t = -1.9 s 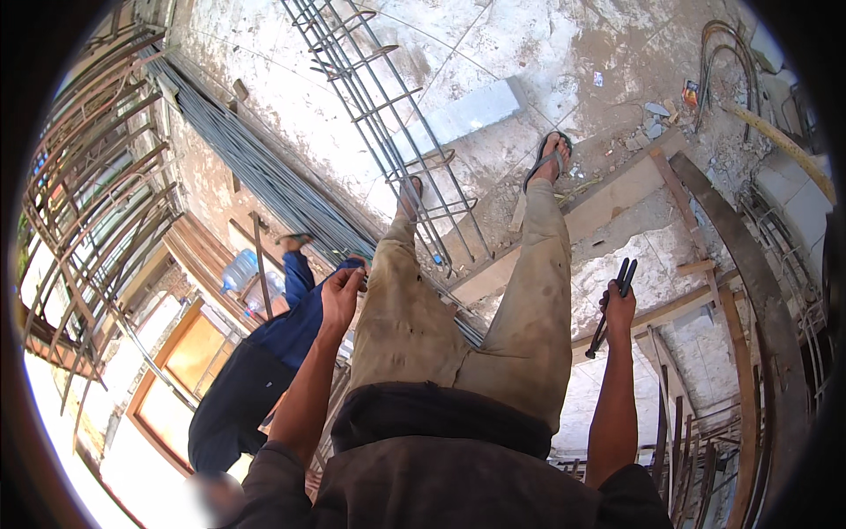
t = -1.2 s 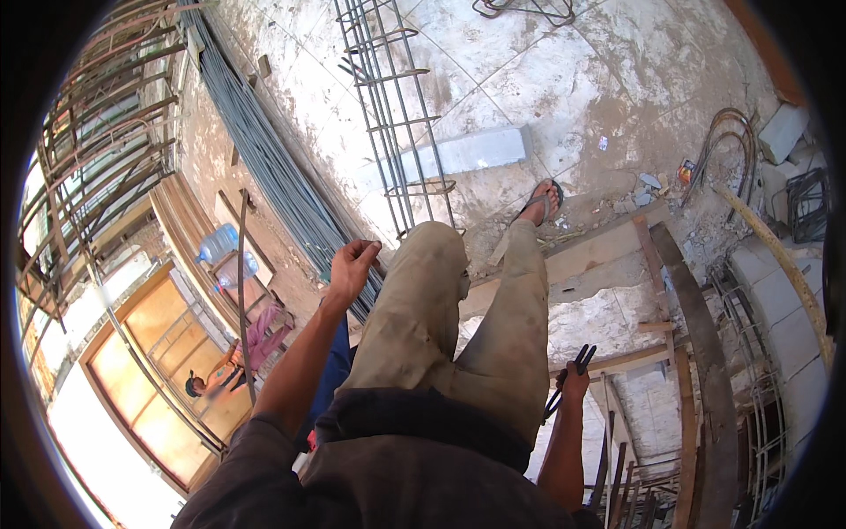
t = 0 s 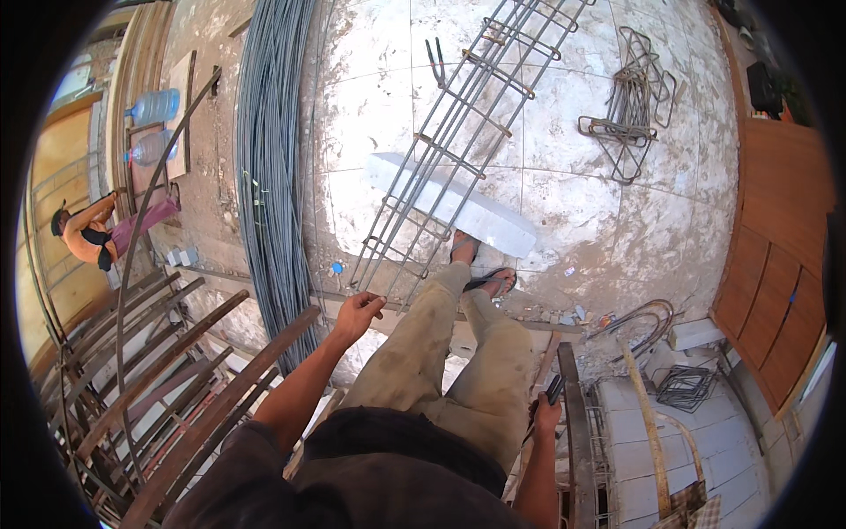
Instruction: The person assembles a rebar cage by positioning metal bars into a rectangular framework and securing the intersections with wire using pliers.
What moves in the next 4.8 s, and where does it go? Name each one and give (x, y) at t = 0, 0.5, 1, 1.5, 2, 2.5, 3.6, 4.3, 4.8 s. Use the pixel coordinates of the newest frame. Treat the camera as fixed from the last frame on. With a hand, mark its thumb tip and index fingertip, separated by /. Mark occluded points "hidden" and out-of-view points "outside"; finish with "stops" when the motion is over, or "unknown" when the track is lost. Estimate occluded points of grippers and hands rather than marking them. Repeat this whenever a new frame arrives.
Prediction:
black pliers: (550, 395) (622, 329) (669, 281) (661, 266) (657, 270) (658, 277) (660, 250) (639, 223) hidden
small bundle of tie wire: (375, 302) (393, 345) (487, 321) hidden hidden hidden hidden (472, 288) (425, 232)
left hand: (383, 300)/(381, 305) (398, 337)/(402, 345) (491, 316)/(496, 323) (537, 424)/(533, 422) (556, 300)/(555, 298) (550, 261)/(548, 260) (550, 428)/(543, 423) (475, 282)/(468, 279) (428, 225)/(421, 228)
right hand: (543, 391)/(541, 396) (615, 324)/(617, 329) (662, 280)/(664, 284) (650, 264)/(657, 266) (647, 271)/(656, 272) (647, 278)/(656, 278) (649, 252)/(654, 255) (630, 226)/(636, 227) (582, 166)/(591, 160)

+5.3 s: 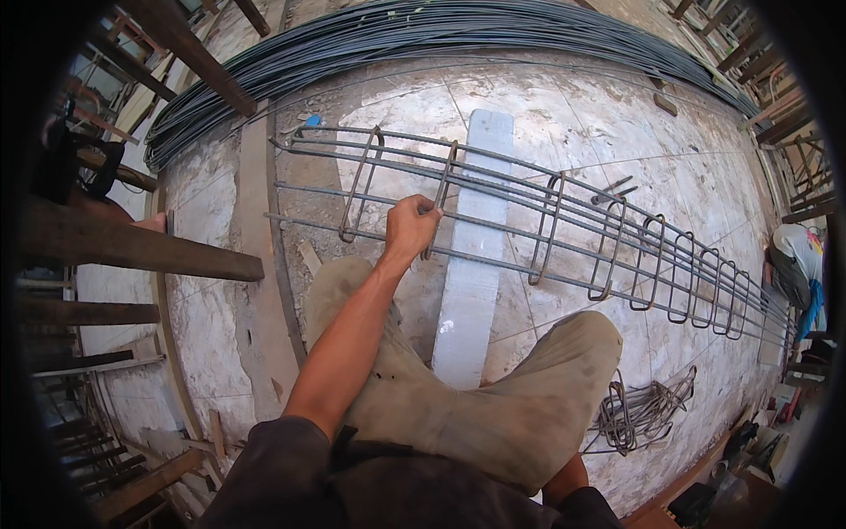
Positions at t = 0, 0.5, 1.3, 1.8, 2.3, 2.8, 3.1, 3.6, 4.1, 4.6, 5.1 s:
right hand: (545, 397)/(554, 400) (640, 340)/(649, 342) (551, 226)/(555, 221) (539, 218)/(546, 214) (535, 216)/(543, 212) (538, 219)/(541, 214) (535, 219)/(537, 213) (621, 236)/(633, 236) (610, 240)/(612, 238) (604, 240)/(609, 233) (526, 231)/(538, 231)

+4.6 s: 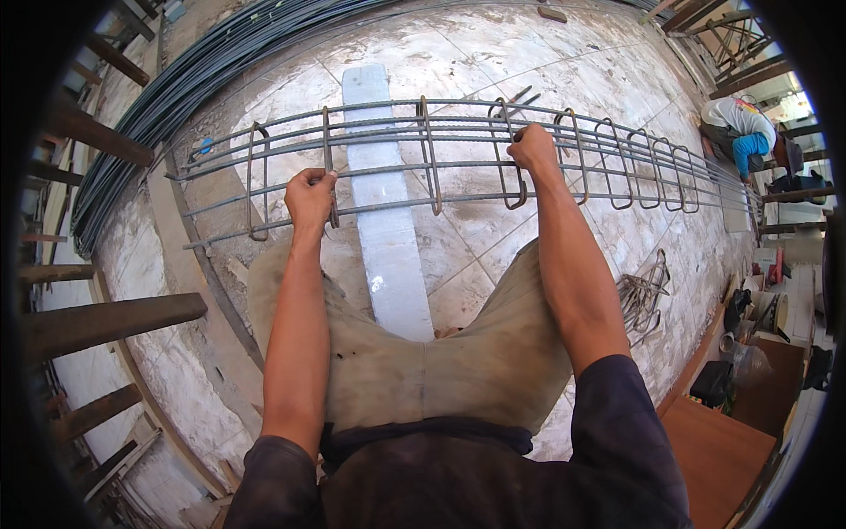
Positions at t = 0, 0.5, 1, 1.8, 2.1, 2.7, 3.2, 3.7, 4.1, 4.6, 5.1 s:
small bundle of tie wire: (317, 179) (321, 177) (319, 177) (319, 176) (320, 176) (318, 164) (322, 164) (335, 173) (334, 171) (348, 184) (264, 176)
long rebar cage: (465, 152) (453, 153) (443, 153) (437, 155) (439, 156) (395, 157) (393, 156) (382, 161) stops
left hand: (333, 172)/(327, 175) (336, 173)/(330, 177) (333, 175)/(328, 178) (333, 173)/(328, 176) (336, 172)/(329, 175) (323, 151)/(315, 146) (330, 154)/(331, 149) (340, 168)/(334, 159) (346, 171)/(348, 170) (368, 189)/(364, 194) (262, 159)/(289, 168)
right hand: (512, 148)/(516, 140) (426, 164)/(439, 160) (425, 165)/(437, 161) (426, 166)/(438, 163) (427, 166)/(440, 164) (332, 214)/(336, 201) (348, 198)/(352, 193) (352, 175)/(357, 180) (349, 175)/(356, 182) (356, 164)/(368, 180) (343, 201)/(363, 213)

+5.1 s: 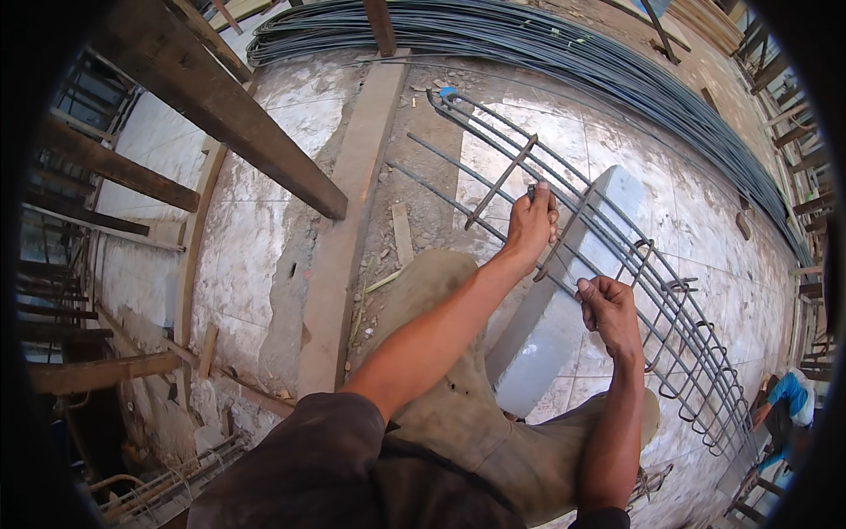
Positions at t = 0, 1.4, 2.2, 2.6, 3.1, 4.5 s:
small bundle of tie wire: (534, 194) (482, 334) (513, 299) stops
left hand: (547, 182)/(557, 210) (497, 283)/(501, 282) (524, 269)/(527, 255) (544, 268)/(542, 255) (547, 271)/(541, 258) (542, 268)/(535, 260)
right hand: (580, 280)/(580, 299) (553, 257)/(561, 254) (547, 253)/(553, 261) (549, 254)/(554, 262) (554, 258)/(556, 264) (632, 285)/(634, 282)

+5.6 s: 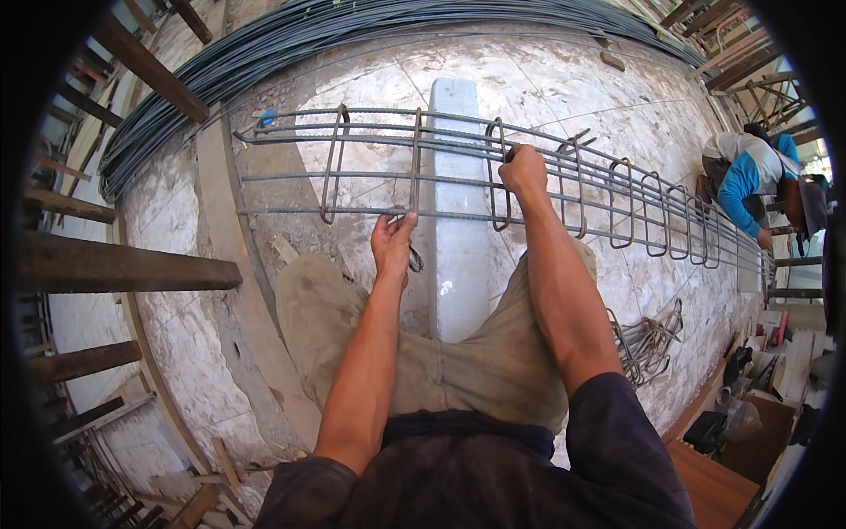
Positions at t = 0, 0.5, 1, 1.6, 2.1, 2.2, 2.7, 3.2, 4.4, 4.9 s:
small bundle of tie wire: (412, 255) (411, 255) (411, 254) (411, 255) (413, 257) (411, 256) (406, 252) (409, 256) (400, 222) (401, 221)
long rebar cage: (516, 177) (527, 179) (527, 179) (522, 178) (513, 179) (511, 179) (530, 177) (543, 186) (514, 178) (509, 175)
right hand: (510, 168)/(509, 163) (503, 171)/(508, 164) (502, 171)/(507, 164) (502, 166)/(508, 159) (407, 182)/(421, 180) (406, 182)/(421, 181) (412, 182)/(415, 179) (410, 184)/(416, 183) (414, 177)/(423, 172) (412, 176)/(431, 171)

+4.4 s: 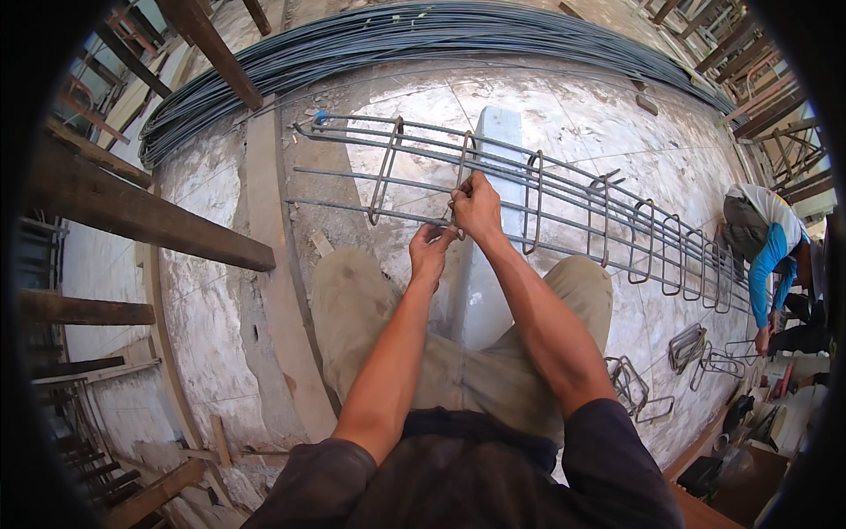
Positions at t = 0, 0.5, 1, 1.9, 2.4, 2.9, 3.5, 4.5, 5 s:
right hand: (454, 193)/(463, 190) (452, 193)/(468, 190) (452, 204)/(466, 195) (454, 206)/(468, 200) (455, 197)/(466, 197) (460, 191)/(471, 196) (459, 212)/(468, 212) (470, 236)/(471, 231) (468, 228)/(471, 224)

